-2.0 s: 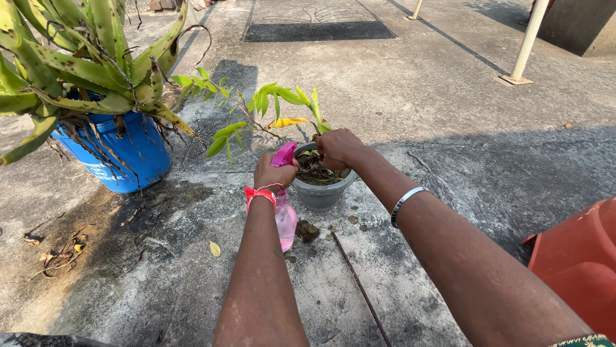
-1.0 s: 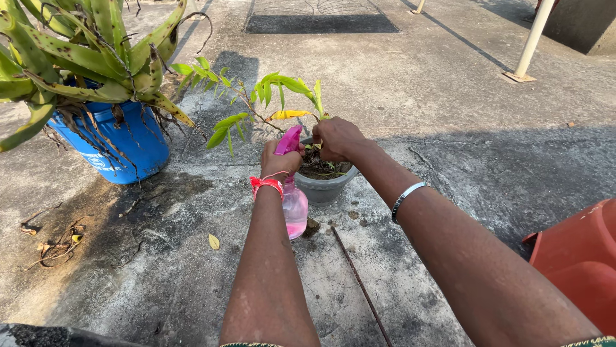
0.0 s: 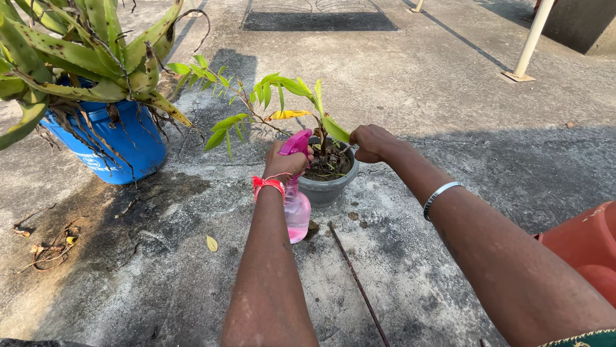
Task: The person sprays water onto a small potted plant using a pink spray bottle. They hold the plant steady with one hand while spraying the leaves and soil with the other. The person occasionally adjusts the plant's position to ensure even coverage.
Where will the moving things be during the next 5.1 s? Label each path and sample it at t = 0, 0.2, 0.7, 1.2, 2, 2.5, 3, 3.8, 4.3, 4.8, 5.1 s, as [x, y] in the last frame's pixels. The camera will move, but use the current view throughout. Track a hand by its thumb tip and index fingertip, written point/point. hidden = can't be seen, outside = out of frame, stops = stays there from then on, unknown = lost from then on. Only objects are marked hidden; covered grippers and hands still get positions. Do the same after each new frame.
left hand: [304, 160]/[311, 154] [309, 161]/[304, 161] [305, 155]/[304, 153] [295, 153]/[287, 153] [296, 151]/[298, 145] [297, 154]/[299, 147] [298, 142]/[299, 146] [298, 153]/[299, 146] [303, 135]/[298, 141] [304, 147]/[308, 139] [305, 141]/[302, 144]
right hand: [362, 154]/[354, 146] [349, 159]/[352, 151] [354, 157]/[353, 150] [352, 159]/[352, 152] [357, 159]/[346, 152] [345, 153]/[336, 127] [328, 156]/[324, 144] [350, 160]/[342, 143] [335, 167]/[326, 153] [337, 168]/[328, 157] [310, 188]/[312, 169]

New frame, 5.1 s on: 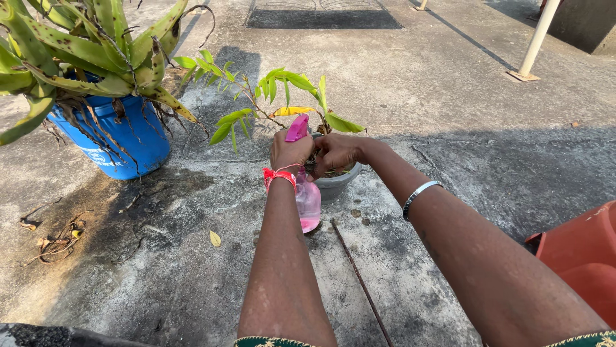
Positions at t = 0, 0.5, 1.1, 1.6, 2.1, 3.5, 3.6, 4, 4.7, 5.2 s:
pink spray bottle: [304, 182] [313, 172] [332, 170] [354, 170] [371, 162] [368, 160] [372, 159] [390, 157] [392, 162] [380, 165]
left hand: [308, 134]/[304, 138] [327, 134]/[306, 127] [341, 118]/[334, 123] [292, 134]/[283, 141] [320, 143]/[308, 145] [278, 125]/[260, 120] [279, 127]/[272, 127] [295, 135]/[292, 146] [323, 143]/[313, 149] [331, 128]/[332, 135]
right hand: [313, 182]/[315, 163] [307, 161]/[304, 130] [310, 134]/[320, 130] [340, 132]/[340, 128] [354, 123]/[352, 123] [352, 126]/[352, 123] [354, 124]/[353, 121] [379, 114]/[377, 124] [363, 135]/[360, 129] [352, 145]/[344, 139]

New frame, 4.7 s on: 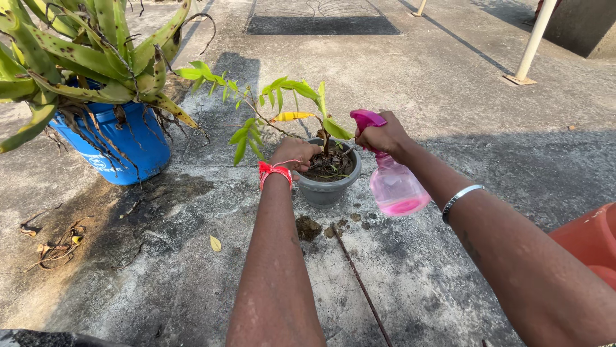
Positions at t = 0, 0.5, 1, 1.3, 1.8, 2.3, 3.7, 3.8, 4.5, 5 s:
pink spray bottle: [390, 168] [378, 171] [383, 170] [384, 168] [380, 166] [382, 165] [387, 152] [386, 135] [395, 129] [376, 128]
left hand: [321, 149]/[311, 155] [329, 134]/[330, 141] [310, 143]/[312, 142] [304, 146]/[303, 140] [314, 149]/[312, 139] [311, 148]/[311, 138] [301, 148]/[301, 137] [302, 152]/[301, 139] [282, 127]/[260, 141] [216, 93]/[229, 97]
right hand: [361, 141]/[358, 136] [350, 151]/[342, 146] [358, 149]/[352, 143] [361, 140]/[355, 137] [355, 137]/[353, 136] [364, 134]/[358, 131] [373, 131]/[363, 115] [373, 110]/[365, 95] [380, 104]/[367, 91] [352, 105]/[340, 90]

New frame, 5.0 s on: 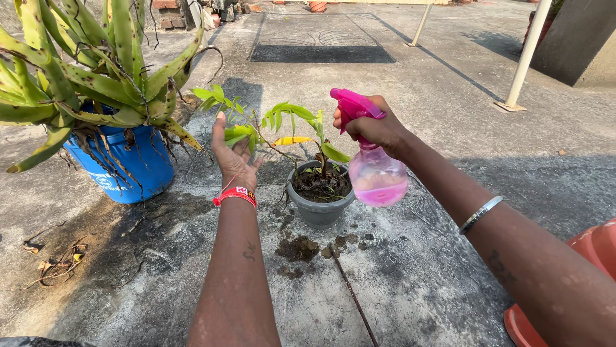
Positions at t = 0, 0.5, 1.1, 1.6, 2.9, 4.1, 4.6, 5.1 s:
pink spray bottle: [372, 152] [353, 163] [356, 173] [365, 166] [370, 159] [372, 172] [363, 171] [361, 162]
left hand: [223, 119]/[235, 122] [270, 139]/[263, 132] [270, 140]/[265, 126] [272, 143]/[256, 128] [212, 66]/[206, 75] [284, 115]/[283, 127] [280, 143]/[285, 128] [278, 124]/[283, 119]
right hand: [349, 131]/[337, 118] [320, 145]/[311, 135] [325, 158]/[308, 145] [333, 150]/[322, 140] [347, 137]/[337, 122] [339, 155]/[328, 146] [335, 156]/[321, 144] [336, 145]/[325, 129]

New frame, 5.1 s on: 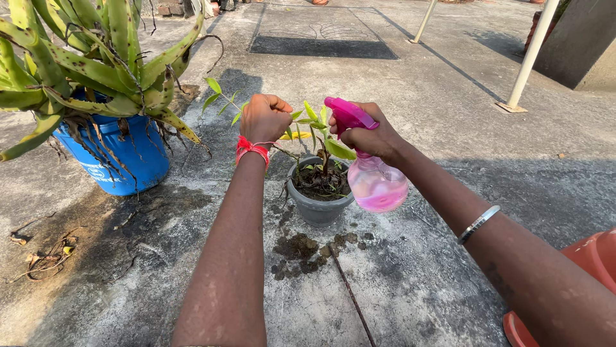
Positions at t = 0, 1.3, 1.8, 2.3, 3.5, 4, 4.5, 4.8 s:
pink spray bottle: [369, 160] [397, 154] [392, 151] [369, 160] [362, 166] [370, 164] [375, 164] [383, 164]
left hand: [283, 117]/[288, 112] [295, 51]/[298, 52] [211, 73]/[201, 80] [207, 103]/[230, 127] [256, 84]/[262, 96] [265, 89]/[296, 125] [290, 124]/[289, 122] [297, 111]/[294, 105]
right hand: [343, 141]/[332, 124] [376, 131]/[365, 115] [367, 129]/[358, 114] [342, 139]/[330, 122] [335, 146]/[324, 130] [342, 144]/[329, 129] [345, 148]/[331, 133] [353, 141]/[341, 126]

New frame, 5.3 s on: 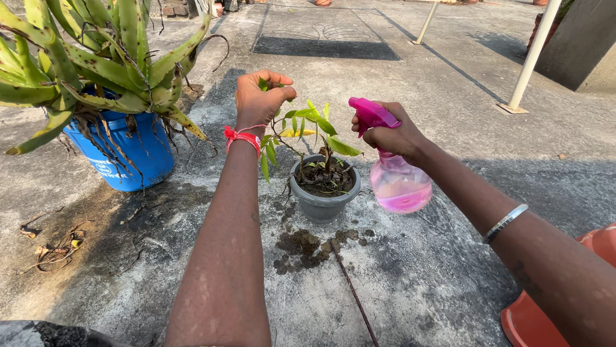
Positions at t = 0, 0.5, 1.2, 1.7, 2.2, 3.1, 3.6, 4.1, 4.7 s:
pink spray bottle: [393, 161] [395, 158] [396, 148] [399, 143] [408, 175] [398, 174] [398, 173] [384, 175] [374, 172]
left hand: [293, 93]/[289, 84] [293, 48]/[285, 44] [282, 51]/[281, 54] [306, 55]/[306, 54] [326, 100]/[320, 114] [274, 118]/[291, 113] [296, 116]/[298, 118] [306, 123]/[308, 129] [298, 118]/[307, 128]
right hand: [366, 140]/[354, 123] [372, 134]/[365, 121] [380, 127]/[370, 113] [381, 123]/[373, 107] [382, 152]/[376, 143] [382, 157]/[373, 144] [380, 155]/[371, 141] [353, 155]/[346, 149] [346, 151]/[337, 141]

